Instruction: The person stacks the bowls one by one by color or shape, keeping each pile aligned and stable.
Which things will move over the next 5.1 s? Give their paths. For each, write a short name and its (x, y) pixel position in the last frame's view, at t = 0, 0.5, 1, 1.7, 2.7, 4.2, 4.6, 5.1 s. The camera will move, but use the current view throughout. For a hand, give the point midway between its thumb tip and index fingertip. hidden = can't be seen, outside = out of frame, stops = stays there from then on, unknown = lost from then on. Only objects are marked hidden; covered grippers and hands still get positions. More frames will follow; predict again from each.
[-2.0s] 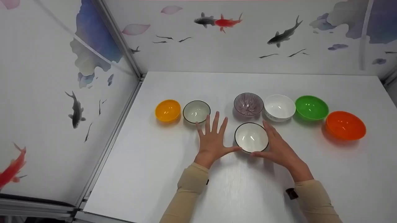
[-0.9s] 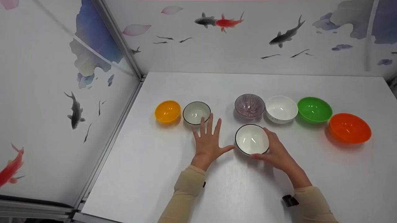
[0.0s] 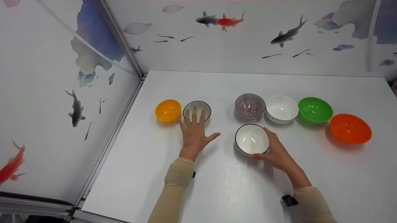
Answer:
pale green bowl with dark rim: (197, 112) (197, 112) (197, 112) (198, 112) (199, 113) (200, 115) (202, 115) (206, 116)
left hand: (215, 122) (209, 118) (204, 116) (202, 114) (201, 114) (202, 118) (204, 119) (208, 121)

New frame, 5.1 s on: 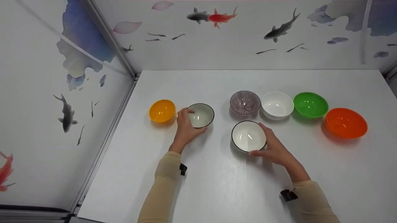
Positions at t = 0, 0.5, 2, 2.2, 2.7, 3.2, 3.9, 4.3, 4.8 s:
pale green bowl with dark rim: (200, 116) (204, 116) (221, 118) (224, 120) (231, 124) (238, 127) (245, 131) (246, 132) (248, 134)
left hand: (204, 120) (207, 121) (222, 125) (225, 123) (230, 126) (237, 128) (244, 133) (245, 134) (247, 135)

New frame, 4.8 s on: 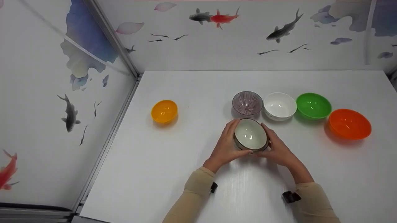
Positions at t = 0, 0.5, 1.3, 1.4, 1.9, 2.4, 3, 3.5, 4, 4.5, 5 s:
right hand: (260, 139) (261, 139) (260, 139) (260, 139) (260, 139) (260, 139) (261, 139) (277, 132) (293, 120) (290, 115) (285, 110)

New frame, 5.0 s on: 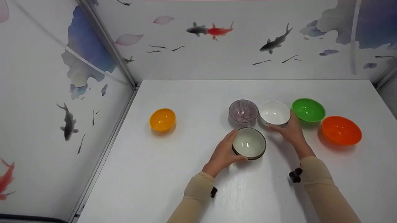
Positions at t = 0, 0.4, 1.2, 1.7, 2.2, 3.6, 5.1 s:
white ceramic bowl: (274, 114) (274, 114) (275, 114) (277, 114) (272, 117) (254, 130) hidden
right hand: (279, 117) (280, 116) (279, 116) (280, 117) (277, 120) (262, 131) unknown

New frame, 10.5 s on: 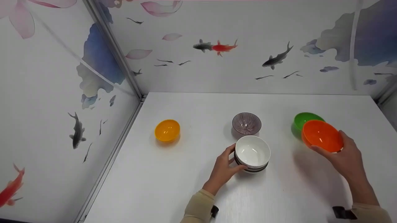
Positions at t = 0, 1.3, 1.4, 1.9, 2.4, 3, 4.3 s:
red-orange plastic bowl: (323, 137) (263, 144) (261, 145) (256, 148) (254, 149) stops
right hand: (326, 139) (267, 145) (265, 146) (261, 149) (259, 150) (258, 151) (270, 140)

